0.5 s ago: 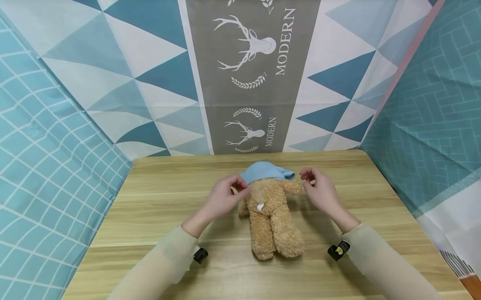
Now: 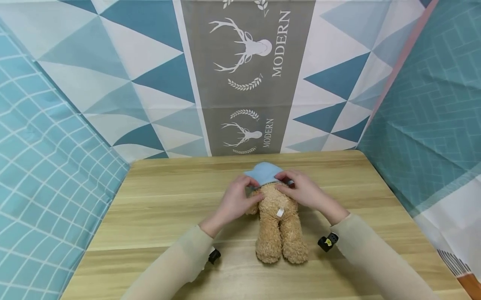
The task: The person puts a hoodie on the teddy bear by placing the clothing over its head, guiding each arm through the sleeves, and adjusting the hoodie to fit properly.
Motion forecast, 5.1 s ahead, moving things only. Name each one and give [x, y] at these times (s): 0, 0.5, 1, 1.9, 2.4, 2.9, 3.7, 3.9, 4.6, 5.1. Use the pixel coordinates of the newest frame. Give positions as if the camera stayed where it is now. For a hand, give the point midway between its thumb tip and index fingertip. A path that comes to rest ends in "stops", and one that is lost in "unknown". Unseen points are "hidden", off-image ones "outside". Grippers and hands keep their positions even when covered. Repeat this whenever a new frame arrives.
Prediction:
tan teddy bear: [275, 208] [269, 208] [266, 209] [265, 216] [266, 216] [265, 220] [263, 216] stops
small light blue hoodie: [265, 172] [260, 172] [260, 172] [261, 180] [261, 182] [261, 188] stops
left hand: [258, 193] [258, 189] [253, 189] [256, 203] [255, 214] [250, 214] [245, 212] [244, 210] [241, 214] [239, 215]
right hand: [272, 183] [263, 186] [262, 189] [263, 201] [264, 211] [267, 211] [268, 211] stops

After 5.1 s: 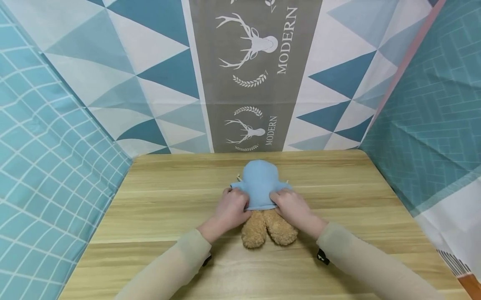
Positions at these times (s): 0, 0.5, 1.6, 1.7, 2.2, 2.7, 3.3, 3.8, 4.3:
small light blue hoodie: [260, 184] [259, 181] [262, 183] [261, 184] [260, 185] [261, 188] [260, 188] [260, 193] [258, 194]
left hand: [241, 212] [243, 208] [255, 173] [255, 175] [253, 173] [256, 182] [254, 178] [254, 183] [250, 180]
right hand: [273, 206] [272, 211] [261, 174] [260, 175] [262, 175] [259, 175] [260, 181] [257, 179] [256, 186]

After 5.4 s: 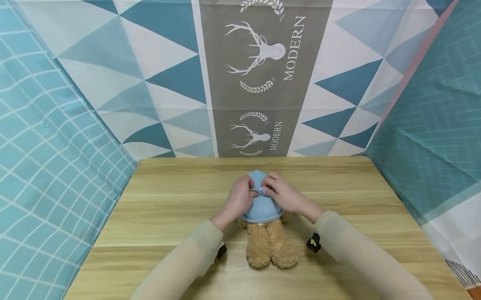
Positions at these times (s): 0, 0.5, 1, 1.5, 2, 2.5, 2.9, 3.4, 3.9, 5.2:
left hand: [252, 191] [258, 192] [260, 195] [255, 191] [258, 194] [256, 195] [254, 196] [253, 198] [257, 198] [235, 191]
right hand: [258, 192] [264, 195] [264, 191] [260, 198] [259, 188] [263, 188] [265, 191] [262, 203] [264, 198] [279, 186]

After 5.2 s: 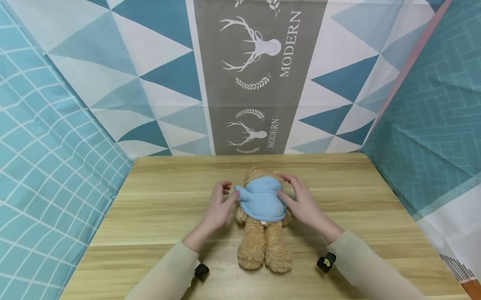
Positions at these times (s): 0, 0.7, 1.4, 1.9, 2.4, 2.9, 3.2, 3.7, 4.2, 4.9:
tan teddy bear: [264, 222] [264, 222] [265, 221] [265, 221] [261, 220] [234, 214] [225, 217] [219, 215] [245, 210] [247, 209]
small light blue hoodie: [262, 199] [263, 199] [263, 199] [263, 198] [261, 197] [243, 187] [237, 189] [228, 187] [249, 187] [248, 185]
left hand: [232, 189] [239, 204] [248, 209] [246, 207] [245, 203] [224, 194] [221, 193] [217, 196] [239, 198] [241, 199]
right hand: [276, 184] [274, 193] [274, 197] [274, 197] [274, 198] [265, 204] [263, 206] [262, 208] [267, 203] [260, 201]

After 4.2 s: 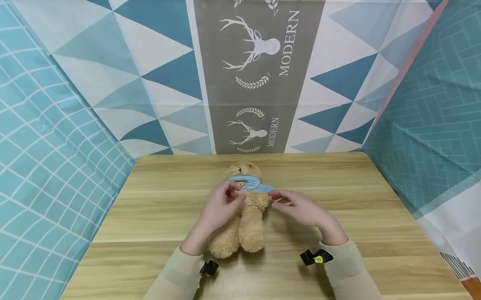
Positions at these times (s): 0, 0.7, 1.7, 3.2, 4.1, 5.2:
small light blue hoodie: [249, 184] [248, 183] [249, 188] [252, 194] [253, 194] [249, 196]
left hand: [239, 196] [241, 197] [242, 203] [244, 207] [248, 207] [242, 211]
right hand: [267, 201] [260, 199] [256, 205] [258, 211] [260, 210] [260, 205]

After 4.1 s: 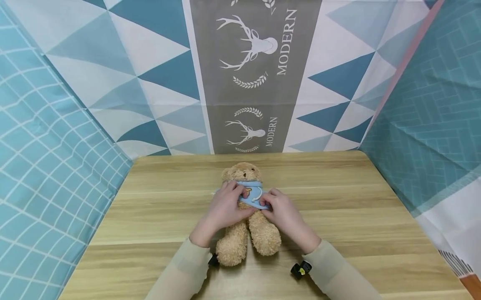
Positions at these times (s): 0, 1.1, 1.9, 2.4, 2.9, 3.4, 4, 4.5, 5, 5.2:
left hand: [246, 207] [240, 212] [240, 204] [251, 198] [252, 195] [253, 195] [250, 195] [243, 199] stops
right hand: [259, 210] [259, 205] [257, 201] [274, 201] [264, 198] [264, 198] [264, 202] [268, 198] [263, 201] [269, 198]

